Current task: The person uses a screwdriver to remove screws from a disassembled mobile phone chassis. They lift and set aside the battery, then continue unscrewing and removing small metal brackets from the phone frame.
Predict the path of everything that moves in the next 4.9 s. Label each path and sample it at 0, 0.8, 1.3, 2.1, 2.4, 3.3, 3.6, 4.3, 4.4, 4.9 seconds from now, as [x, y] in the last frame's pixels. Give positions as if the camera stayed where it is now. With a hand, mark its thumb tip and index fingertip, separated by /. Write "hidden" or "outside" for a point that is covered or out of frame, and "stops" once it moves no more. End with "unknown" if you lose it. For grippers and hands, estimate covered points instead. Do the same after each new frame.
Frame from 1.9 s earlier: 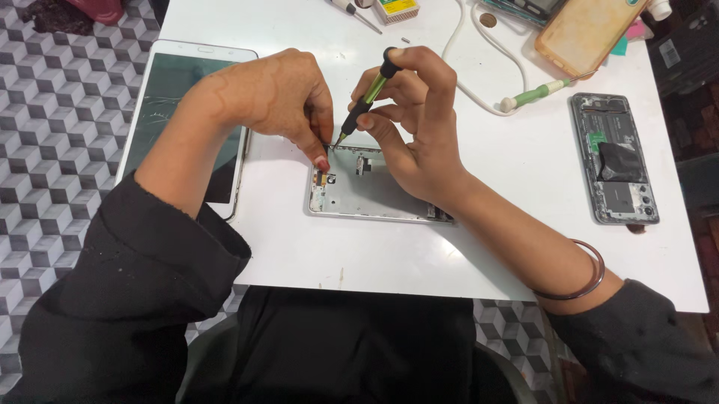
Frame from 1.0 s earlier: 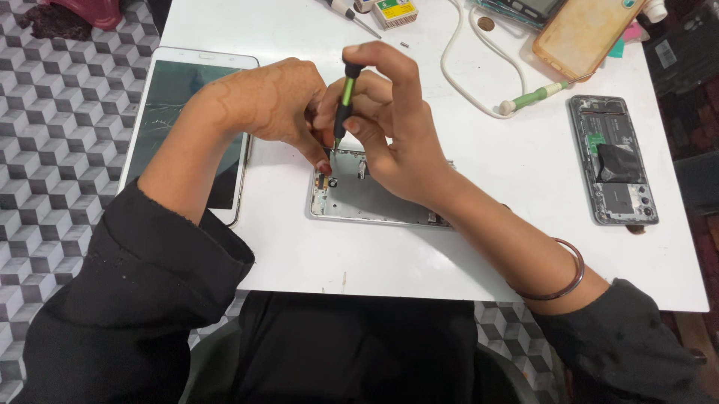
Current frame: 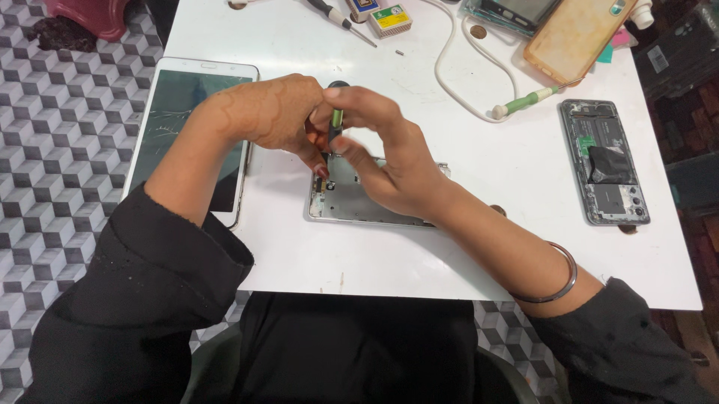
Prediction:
green and black screwdriver: [336, 123] [331, 134] [329, 136] [331, 127] [324, 131] [341, 121] [351, 114] [355, 111] [355, 111] [389, 86]
left hand: [319, 177]/[311, 153] [321, 179]/[320, 157] [319, 177]/[319, 152] [317, 179]/[307, 155] [322, 181]/[318, 158] [323, 180]/[315, 153] [320, 180]/[326, 156] [330, 172]/[335, 160] [329, 169]/[334, 159] [318, 87]/[326, 81]
right hand: [334, 143]/[336, 99] [328, 147]/[323, 109] [322, 157]/[325, 111] [341, 144]/[332, 108] [323, 154]/[314, 113] [345, 140]/[351, 85] [355, 130]/[369, 71] [358, 126]/[380, 69] [359, 123]/[382, 65] [383, 105]/[428, 37]

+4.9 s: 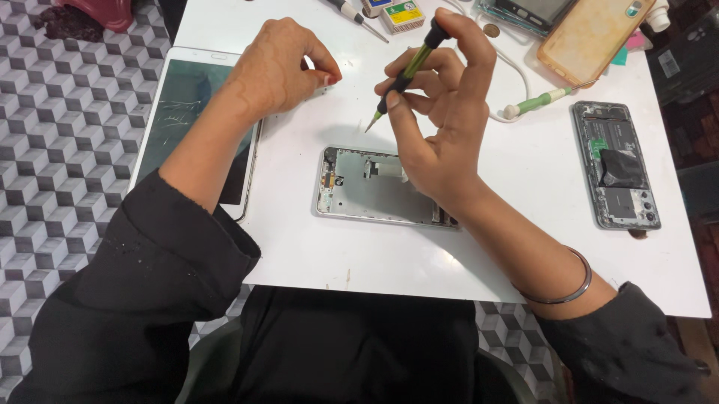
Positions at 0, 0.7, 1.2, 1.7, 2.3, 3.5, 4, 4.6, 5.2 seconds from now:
green and black screwdriver: [404, 77] [395, 85] [382, 110] [377, 148] [378, 148] [367, 160] [367, 174] [372, 169] [359, 154]
left hand: [328, 78]/[336, 72] [313, 64]/[320, 61] [332, 72]/[329, 58] [349, 208]/[350, 188] [350, 210]/[343, 188] [348, 201]/[350, 187] [352, 208]/[348, 184] [356, 174]/[332, 163] [377, 163]/[358, 161]
right hand: [397, 97]/[447, 28] [390, 105]/[429, 33] [383, 133]/[403, 51] [381, 164]/[401, 100] [384, 164]/[403, 99] [358, 189]/[378, 129] [376, 201]/[375, 152] [376, 184]/[383, 149] [343, 190]/[360, 112]

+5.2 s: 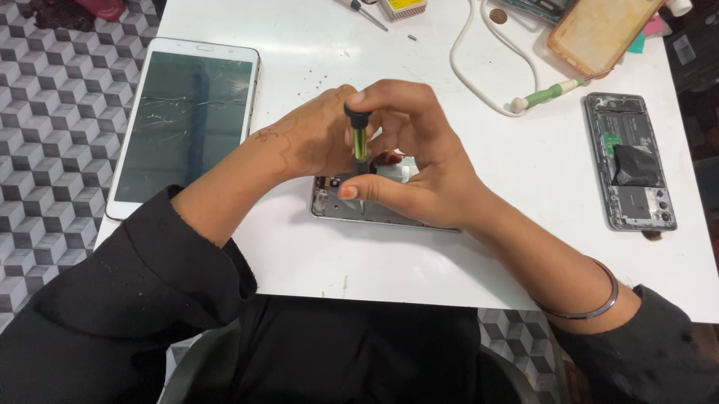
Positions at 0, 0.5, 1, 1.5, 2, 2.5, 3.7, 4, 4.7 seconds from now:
green and black screwdriver: [361, 156] [360, 151] [361, 148] [359, 143] [362, 146] [366, 147] [365, 146] [373, 141] [378, 132]
left hand: [378, 160]/[358, 159] [374, 124]/[358, 138] [380, 138]/[358, 149] [380, 71]/[381, 116] [389, 129]/[371, 134] [371, 150]/[373, 141] [354, 180]/[353, 170] [345, 195]/[353, 171] [358, 207]/[355, 178]
right hand: [343, 194]/[362, 112] [357, 190]/[354, 101] [358, 181]/[361, 100] [357, 170]/[359, 92] [362, 177]/[369, 93] [372, 168]/[366, 86] [364, 174]/[370, 98] [369, 168]/[380, 87] [372, 157]/[390, 80]

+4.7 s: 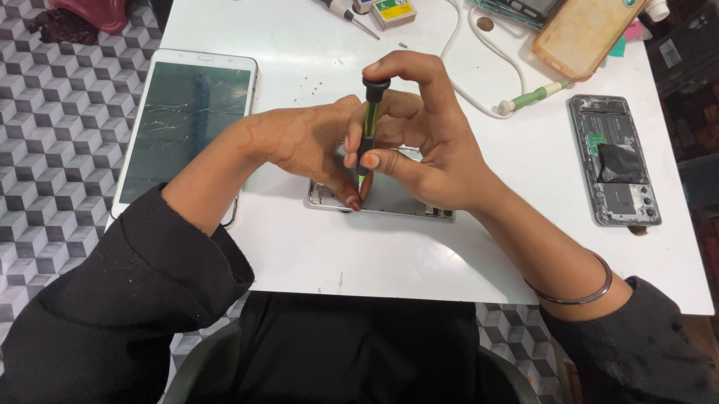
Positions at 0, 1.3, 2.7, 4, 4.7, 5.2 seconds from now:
green and black screwdriver: [368, 132] [414, 95] stops
left hand: [353, 208]/[349, 179] [355, 199]/[362, 188] [359, 199]/[366, 180] [347, 168]/[365, 179] [354, 165]/[362, 169] [359, 173]/[366, 179]
right hand: [364, 157]/[378, 82] [401, 111]/[441, 25] [395, 116]/[429, 32] [392, 115]/[424, 35] [391, 115]/[424, 23] [394, 111]/[424, 31]

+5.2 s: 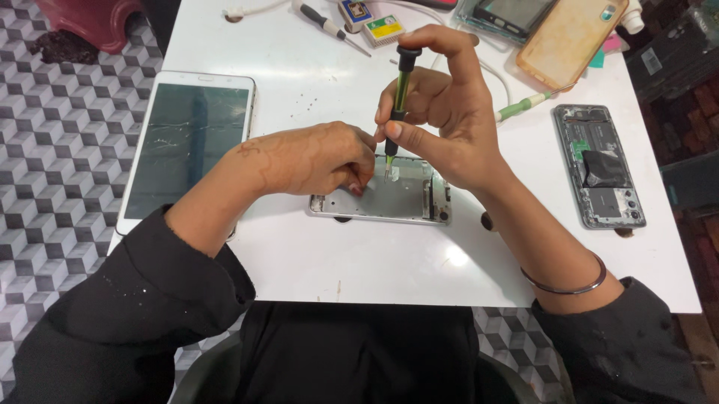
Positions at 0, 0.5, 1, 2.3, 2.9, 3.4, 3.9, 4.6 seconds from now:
green and black screwdriver: [398, 110] [399, 112] [395, 118] [405, 120] [422, 112] [461, 72] [493, 40] [457, 65]
left hand: [353, 184]/[359, 189] [354, 187]/[354, 189] [288, 107]/[301, 102] [365, 227]/[367, 154] [367, 232]/[368, 153] [369, 231]/[383, 149] [364, 230]/[386, 164] [367, 197]/[380, 164]
right hand: [384, 124]/[410, 49] [387, 131]/[409, 59] [382, 134]/[404, 66] [384, 159]/[435, 69] [391, 152]/[459, 62] [418, 113]/[508, 15] [451, 71]/outside [418, 110]/[512, 6]

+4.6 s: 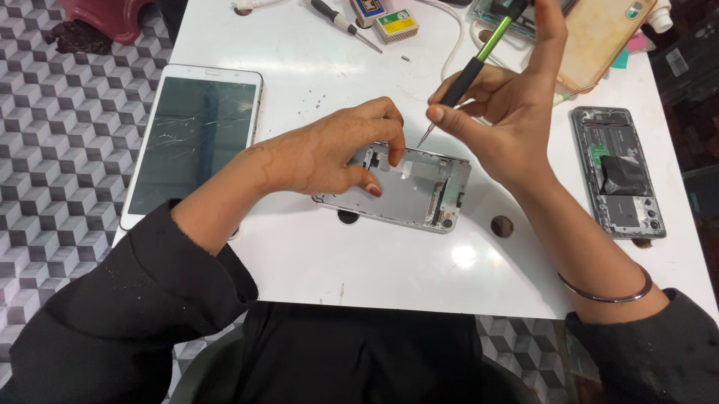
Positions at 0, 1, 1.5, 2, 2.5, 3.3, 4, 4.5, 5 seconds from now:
green and black screwdriver: [474, 65] [403, 142] [397, 152] [391, 164] [392, 182] [399, 191] [391, 188] stops
silver phone chassis: [393, 185] [381, 198] stops
left hand: [377, 199]/[391, 166] [373, 201]/[373, 164] [365, 200]/[372, 173] [366, 198]/[371, 173] [369, 203]/[373, 179] [373, 221]/[398, 154] [372, 230]/[387, 190] [371, 222]/[398, 183] [367, 217]/[372, 186]
right hand: [432, 112]/[535, 4] [395, 189]/[415, 78] [394, 196]/[407, 90] [390, 205]/[395, 107] [395, 223]/[403, 144] [398, 218]/[415, 167] [385, 221]/[396, 159] [380, 228]/[384, 159] [392, 222]/[391, 159]

